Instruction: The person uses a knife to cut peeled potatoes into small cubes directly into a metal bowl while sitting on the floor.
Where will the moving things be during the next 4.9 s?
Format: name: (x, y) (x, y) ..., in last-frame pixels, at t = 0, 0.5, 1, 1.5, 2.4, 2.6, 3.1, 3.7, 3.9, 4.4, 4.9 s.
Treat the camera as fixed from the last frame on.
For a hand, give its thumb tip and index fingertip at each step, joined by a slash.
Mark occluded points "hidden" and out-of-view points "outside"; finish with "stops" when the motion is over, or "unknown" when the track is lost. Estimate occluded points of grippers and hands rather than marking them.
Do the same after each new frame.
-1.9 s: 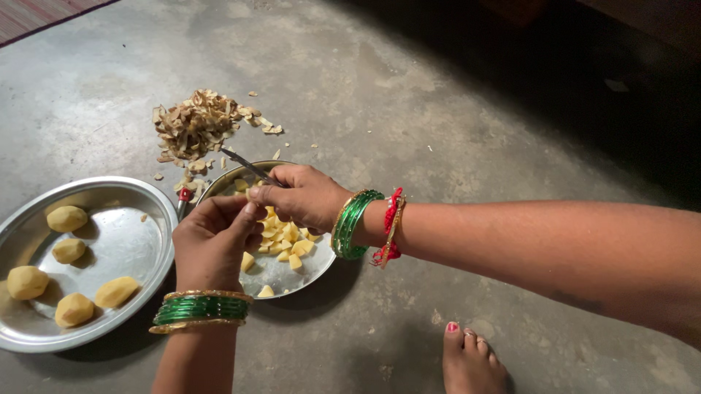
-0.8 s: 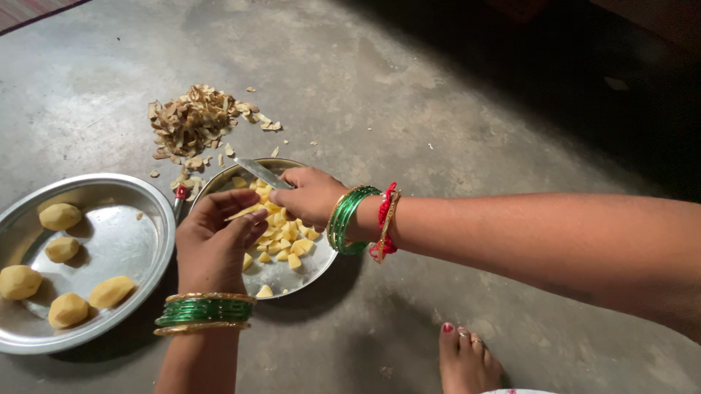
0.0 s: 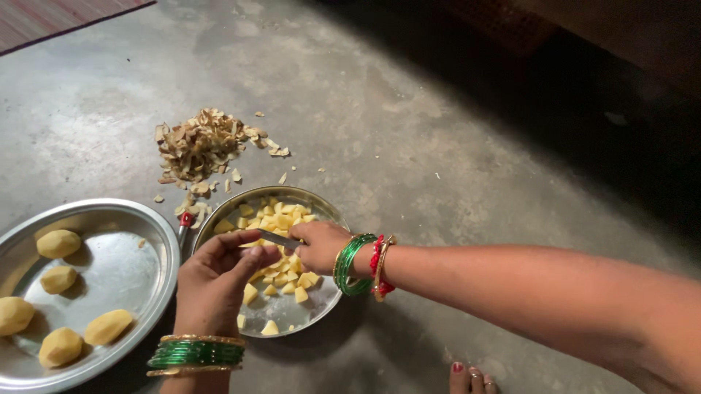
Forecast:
small kitchen knife: (285, 242) (237, 240) (169, 240) (210, 211) (225, 207) (228, 204) (222, 211) (186, 197) (172, 192) (181, 169) (190, 193)
oblong peeled potato: (108, 326) (108, 326) (116, 311) (121, 300) (213, 237) (224, 233) (227, 236) (214, 240) (211, 235) (229, 218) (212, 262)
left hand: (257, 248)/(256, 235) (201, 249)/(201, 230) (148, 320)/(139, 295) (143, 299)/(136, 278) (221, 219)/(215, 184) (230, 217)/(219, 180) (234, 222)/(197, 183) (175, 188)/(197, 166) (165, 202)/(213, 170) (172, 193)/(198, 173) (182, 230)/(187, 223)
right hand: (299, 250)/(291, 251) (246, 250)/(242, 255) (192, 257)/(164, 251) (225, 227)/(213, 215) (219, 258)/(255, 243) (228, 260)/(243, 241) (242, 264)/(265, 259) (216, 232)/(248, 261) (201, 218)/(229, 266) (215, 176)/(272, 219) (185, 247)/(230, 232)

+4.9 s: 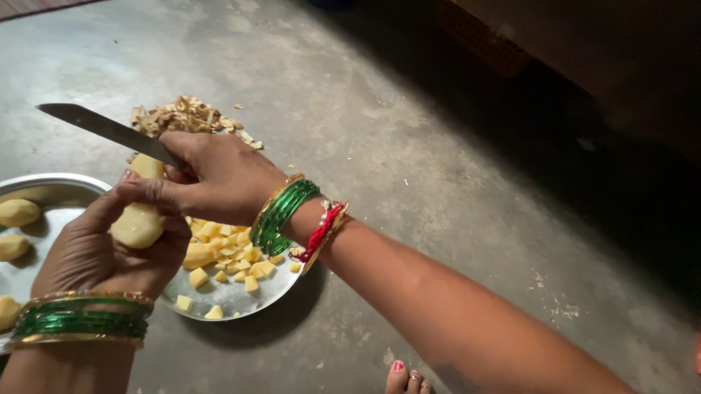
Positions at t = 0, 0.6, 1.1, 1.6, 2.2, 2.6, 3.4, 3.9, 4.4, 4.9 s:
small kitchen knife: (134, 140) (218, 208) (222, 172) (214, 209) (206, 188) (171, 192) (105, 198) (133, 166) (156, 164) (175, 157)
oblong peeled potato: (139, 208) (199, 251) (165, 215) (173, 229) (180, 228) (171, 217) (138, 201) (163, 169) (161, 199) (176, 202)
large peeled potato chunk: (199, 255) (199, 255) (199, 255) (204, 229) (200, 271) stops
left hand: (128, 180)/(138, 176) (209, 222)/(209, 220) (153, 214)/(152, 213) (162, 223)/(163, 223) (167, 222)/(171, 222) (165, 196)/(178, 196) (107, 206)/(126, 194) (139, 165)/(161, 151) (144, 180)/(161, 182) (155, 178)/(163, 178)
right hand: (118, 192)/(178, 188) (217, 225)/(236, 225) (225, 189)/(233, 204) (220, 228)/(227, 222) (208, 204)/(220, 207) (150, 229)/(191, 229) (124, 202)/(154, 256) (151, 174)/(174, 227) (134, 192)/(187, 213) (164, 179)/(192, 210)

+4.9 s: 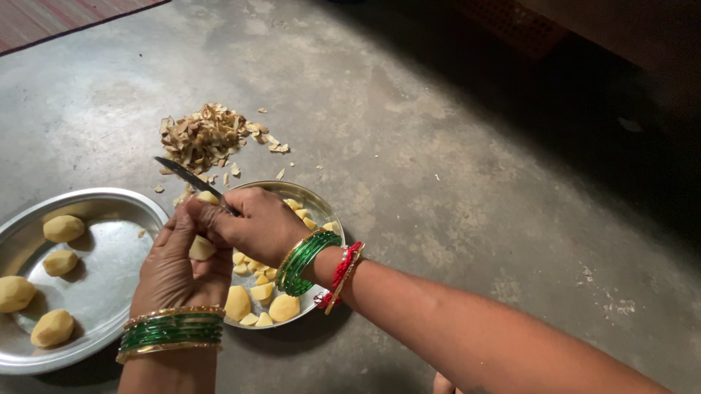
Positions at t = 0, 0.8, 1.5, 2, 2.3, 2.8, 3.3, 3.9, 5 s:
small kitchen knife: (200, 184) (195, 182) (199, 185) (211, 194) (224, 176) (205, 187) (208, 181) (200, 187) (220, 187)
oblong peeled potato: (204, 229) (205, 227) (206, 244) (203, 229) (213, 219) (226, 204) (224, 198) hidden hidden
left hand: (181, 206)/(189, 205) (182, 206)/(190, 207) (197, 205)/(207, 199) (207, 221)/(196, 200) (205, 217)/(204, 205) (207, 218)/(208, 206) (203, 218)/(204, 203) (209, 218)/(203, 201) (251, 256)/(246, 256)
right hand: (192, 209)/(220, 236) (186, 208)/(214, 240) (205, 199)/(209, 231) (206, 209)/(216, 243) (210, 196)/(225, 220) (206, 206)/(227, 236) (201, 204)/(208, 228) (210, 198)/(216, 234) (232, 188)/(258, 232)

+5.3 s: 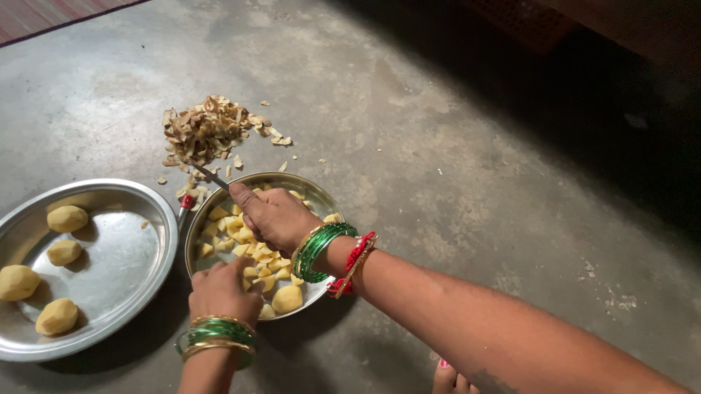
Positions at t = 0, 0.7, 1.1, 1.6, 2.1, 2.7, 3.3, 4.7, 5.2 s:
small kitchen knife: (220, 182) (223, 182) (224, 182) (227, 181) (228, 178) (207, 201) (197, 196) (178, 210) (148, 227)
peeled potato half: (287, 299) (287, 299) (286, 291) (281, 290) (228, 229) (203, 224) (196, 222) (192, 217) (188, 218)
left hand: (263, 283)/(248, 257) (290, 306)/(308, 291) (280, 297)/(283, 280) (278, 296)/(269, 277) (208, 228)/(231, 213) (191, 208)/(202, 194) (187, 211)/(194, 194) (138, 189)/(176, 184) (142, 192)/(158, 187)
right hand: (233, 184)/(261, 229) (235, 184)/(262, 227) (237, 183)/(264, 226) (237, 181)/(262, 224) (236, 179)/(256, 224) (187, 247)/(226, 235) (169, 256)/(231, 232) (177, 239)/(226, 247) (189, 241)/(211, 264)

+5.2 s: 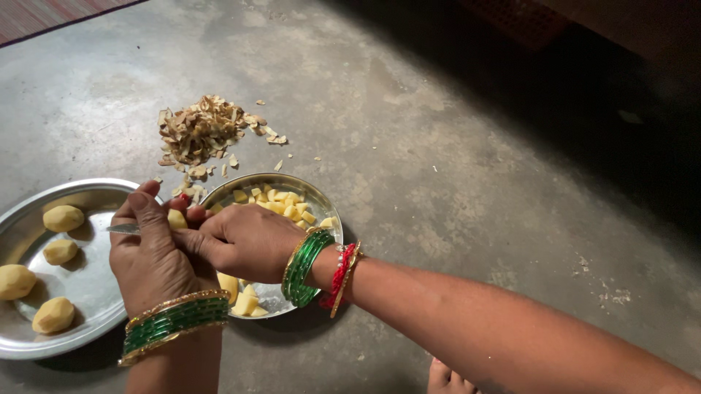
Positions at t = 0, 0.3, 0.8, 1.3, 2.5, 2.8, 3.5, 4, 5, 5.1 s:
small kitchen knife: (140, 229) (144, 211) (151, 179) (184, 180) (186, 175) (188, 173) (181, 178) (167, 196) (176, 186) (170, 191)
peeled potato half: (176, 220) (169, 205) (177, 205) (178, 227) (194, 240) (184, 227) (137, 240) (170, 249) (144, 249) (142, 250)
left hand: (133, 193)/(150, 189) (127, 183)/(144, 171) (144, 180)/(160, 162) (168, 202)/(156, 192) (196, 205)/(184, 188) (206, 234)/(182, 185) (108, 192)/(133, 189) (138, 198)/(138, 179) (160, 217)/(155, 170) (164, 217)/(168, 166)
right hand: (183, 243)/(205, 266) (173, 212)/(190, 266) (182, 192)/(183, 248) (185, 196)/(196, 238) (197, 185)/(198, 229) (199, 185)/(199, 226) (187, 188)/(186, 227) (166, 223)/(163, 234) (155, 252)/(191, 234) (159, 256)/(194, 239)

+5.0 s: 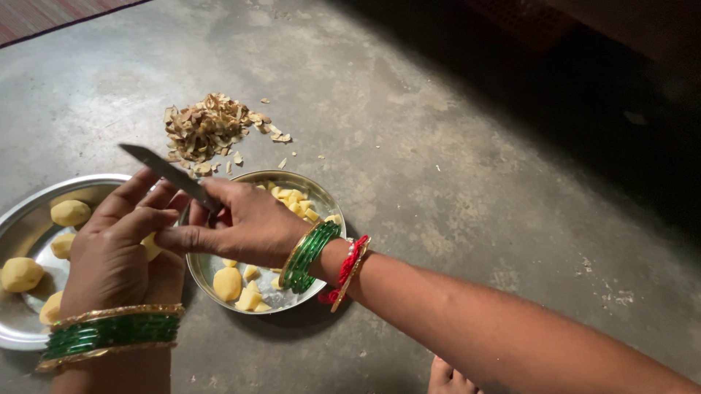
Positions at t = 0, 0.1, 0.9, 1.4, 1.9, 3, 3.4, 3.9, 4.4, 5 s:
small kitchen knife: (184, 183) (179, 188) (154, 215) (143, 231) hidden (187, 160) (170, 159) (179, 159) (183, 164) (205, 177)
peeled potato half: (152, 245) (151, 246) (168, 240) (149, 241) (140, 225) (174, 219) (177, 231) (183, 234) (191, 238) (209, 242)
left hand: (168, 213)/(164, 167) (172, 213)/(176, 163) (187, 218)/(178, 172) (161, 219)/(142, 172) (139, 185)/(137, 158) (166, 181)/(165, 160) (168, 186)/(166, 171) (177, 190)/(176, 178) (186, 192)/(182, 182) (204, 203)/(198, 192)
right hand: (163, 248)/(199, 231) (167, 251)/(201, 236) (163, 265)/(165, 238) (146, 261)/(188, 263) (142, 256)/(162, 271) (169, 180)/(180, 213) (176, 182)/(180, 221) (189, 171)/(193, 213) (187, 177)/(202, 226) (207, 189)/(203, 224)

